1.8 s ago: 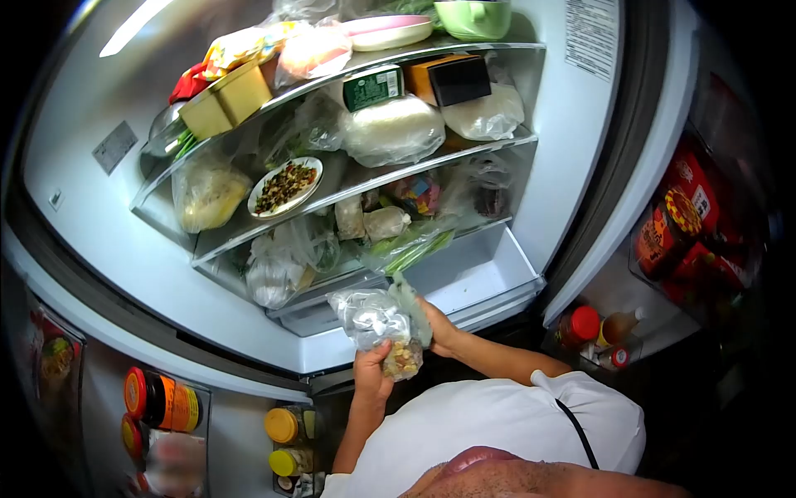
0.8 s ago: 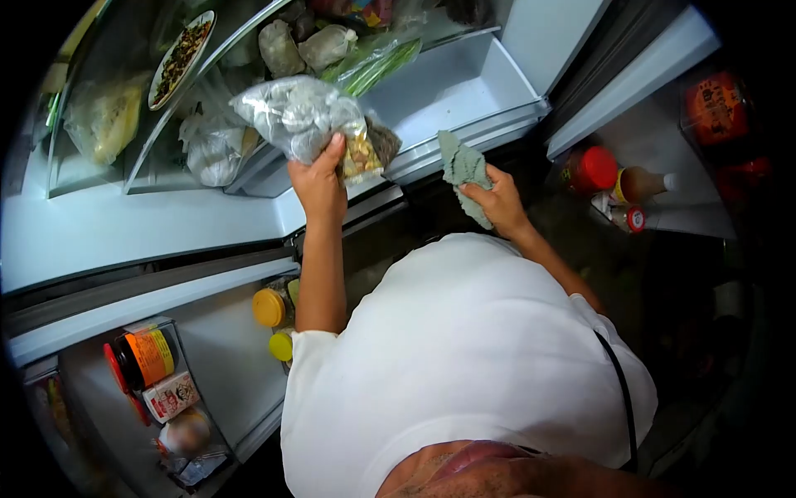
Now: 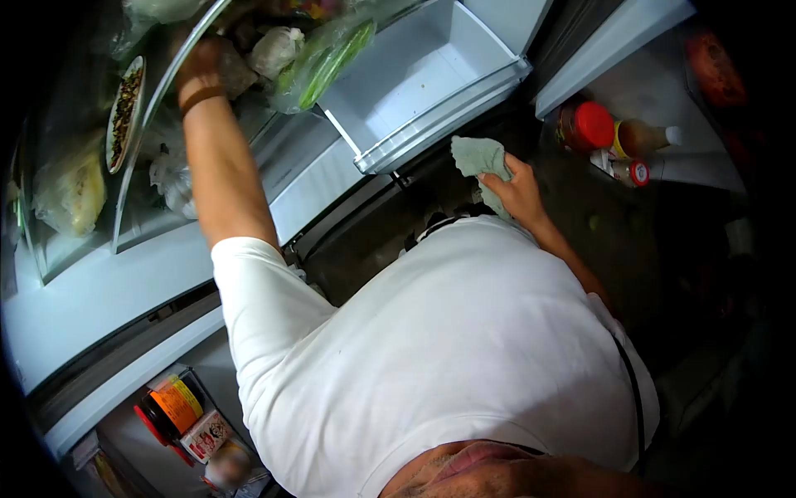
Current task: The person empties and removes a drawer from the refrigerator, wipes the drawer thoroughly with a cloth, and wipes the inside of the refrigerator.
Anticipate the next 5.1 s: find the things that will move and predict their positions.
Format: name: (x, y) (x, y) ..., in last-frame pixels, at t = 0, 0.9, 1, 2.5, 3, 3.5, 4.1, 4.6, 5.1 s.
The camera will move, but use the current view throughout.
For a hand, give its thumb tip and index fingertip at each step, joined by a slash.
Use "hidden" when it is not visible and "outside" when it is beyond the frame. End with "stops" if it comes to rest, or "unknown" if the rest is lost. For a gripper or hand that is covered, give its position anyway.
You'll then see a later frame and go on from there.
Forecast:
green cleaning cloth: (483, 166) (487, 143) (485, 134) (437, 96) (441, 123) (477, 213) (496, 325) hidden hidden
white fridge drawer with clear front: (420, 87) (420, 87) (420, 87) (437, 82) (417, 122) (448, 202) (480, 379) (459, 392) (470, 417)
left-hinged fridge door: (168, 417) (168, 417) (168, 417) (168, 417) (168, 417) (168, 417) (168, 417) (297, 434) (218, 372)
left hand: (202, 33)/(198, 28) (219, 29)/(208, 36) (218, 36)/(206, 41) (407, 133)/(393, 123) (403, 168)/(394, 159) (434, 238)/(427, 236) (465, 357)/(455, 359) (484, 410)/(477, 413) (484, 428)/(487, 433)
right hand: (483, 174)/(479, 156) (483, 154)/(485, 137) (485, 146)/(488, 121) (459, 88)/(445, 83) (471, 119)/(453, 111) (499, 205)/(490, 204) (498, 320)/(484, 322) (378, 423)/(360, 438) (311, 437)/(292, 438)

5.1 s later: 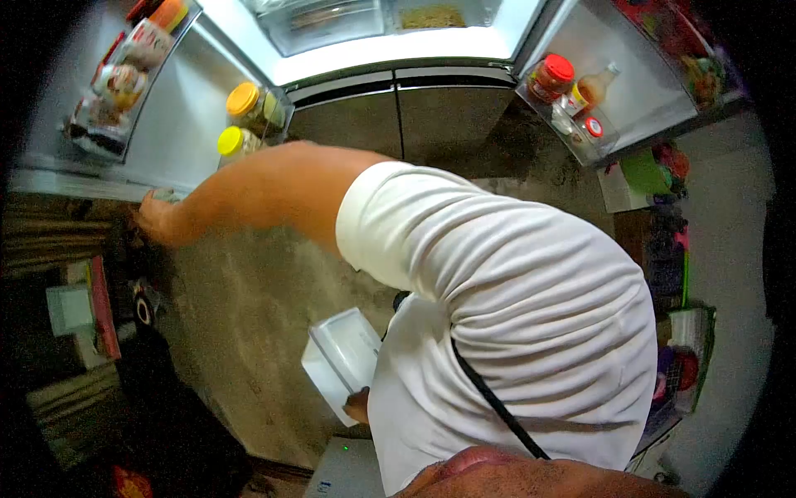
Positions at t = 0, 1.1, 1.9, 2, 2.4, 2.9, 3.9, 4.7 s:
green cleaning cloth: hidden hidden (281, 78) (283, 85) (310, 44) (360, 68) hidden (583, 202)
white fridge drawer with clear front: (345, 364) (267, 391) (253, 371) (254, 367) (268, 350) (272, 334) (268, 313) (281, 308)
left-hinged fridge door: (155, 106) (366, 37) (200, 62) (204, 47) (210, 33) stops
right-hinged fridge door: (628, 75) (628, 75) (628, 75) (628, 75) (628, 75) (628, 75) (606, 126) (591, 119)
left hand: (356, 387)/(358, 395) (301, 427)/(299, 425) (291, 407)/(295, 403) (290, 403)/(293, 399) (293, 387)/(296, 388) (293, 373)/(296, 381) (277, 348)/(284, 356) (287, 343)/(290, 349)
right hand: (166, 232)/(149, 222) (227, 190)/(174, 198) (306, 75)/(270, 36) (307, 80)/(276, 32) (328, 52)/(319, 12) (384, 79)/(376, 41) (641, 163)/(643, 159) (578, 201)/(589, 188)

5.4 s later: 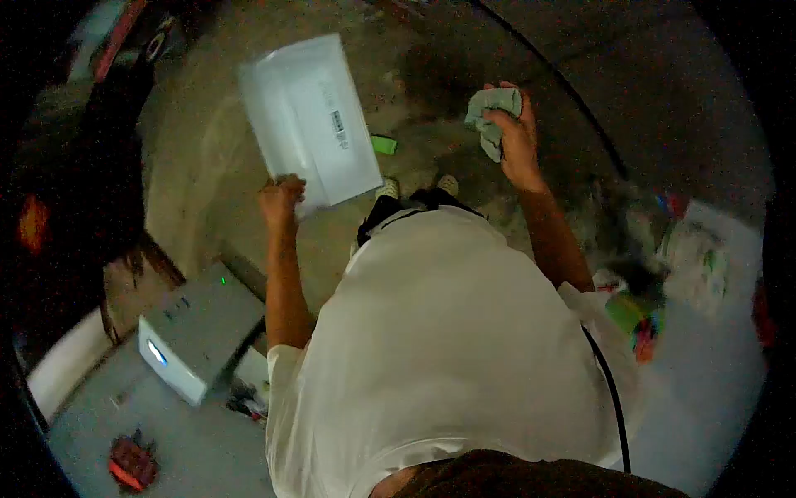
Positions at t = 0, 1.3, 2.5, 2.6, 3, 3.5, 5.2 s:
green cleaning cloth: (493, 116) (257, 216) (94, 188) (97, 193) (71, 187) (64, 208) (84, 268)
white fridge drawer with clear front: (311, 124) (235, 187) (103, 213) (96, 221) (85, 216) (72, 237) (76, 273)
left hand: (295, 178)/(295, 178) (244, 219)/(240, 217) (120, 233)/(120, 227) (109, 237)/(109, 232) (102, 233)/(102, 232) (89, 246)/(85, 247) (80, 278)/(80, 278)
right hand: (486, 109)/(500, 83) (285, 211)/(261, 207) (96, 190)/(99, 182) (99, 198)/(101, 188) (70, 193)/(73, 182) (62, 206)/(64, 207) (81, 272)/(82, 274)

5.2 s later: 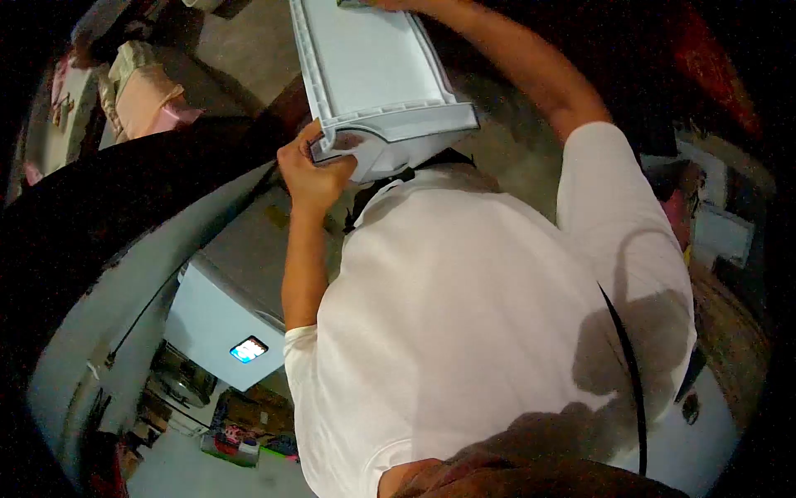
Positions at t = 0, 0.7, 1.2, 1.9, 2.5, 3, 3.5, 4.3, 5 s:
green cleaning cloth: (352, 4) outside outside outside outside outside outside outside hidden
white fridge drawer with clear front: (373, 81) outside outside (227, 9) (213, 31) (198, 32) (183, 32) (199, 18) (200, 5)
left hand: (347, 154)/(346, 125) (328, 20)/(313, 1) (252, 11)/(240, 4) (136, 88)/(140, 80) (144, 95)/(138, 84) unknown

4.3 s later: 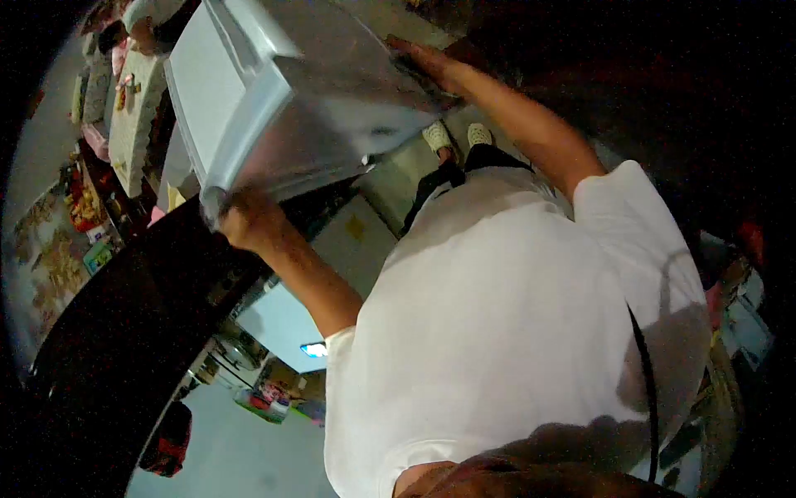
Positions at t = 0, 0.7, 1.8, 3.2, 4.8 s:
green cleaning cloth: (420, 75) hidden outside hidden hidden
white fridge drawer with clear front: (298, 100) (297, 84) outside hidden hidden
left hand: (235, 187)/(233, 180) (236, 133)/(231, 123) (198, 31)/(214, 53) unknown
right hand: (394, 42)/(392, 47) outside outside unknown

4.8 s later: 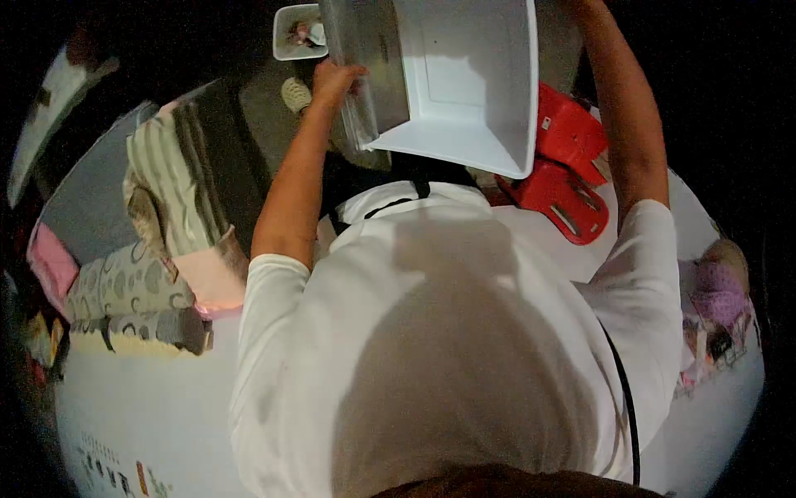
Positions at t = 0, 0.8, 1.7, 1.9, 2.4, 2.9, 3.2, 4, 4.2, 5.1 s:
green cleaning cloth: hidden (300, 11) (365, 93) (305, 45) (301, 43) (321, 52) (309, 35) (348, 5) outside (343, 37)
white fridge drawer with clear front: hidden (392, 65) (360, 71) (345, 72) (352, 86) (353, 95) (349, 89) (299, 76) (301, 65) (300, 50)

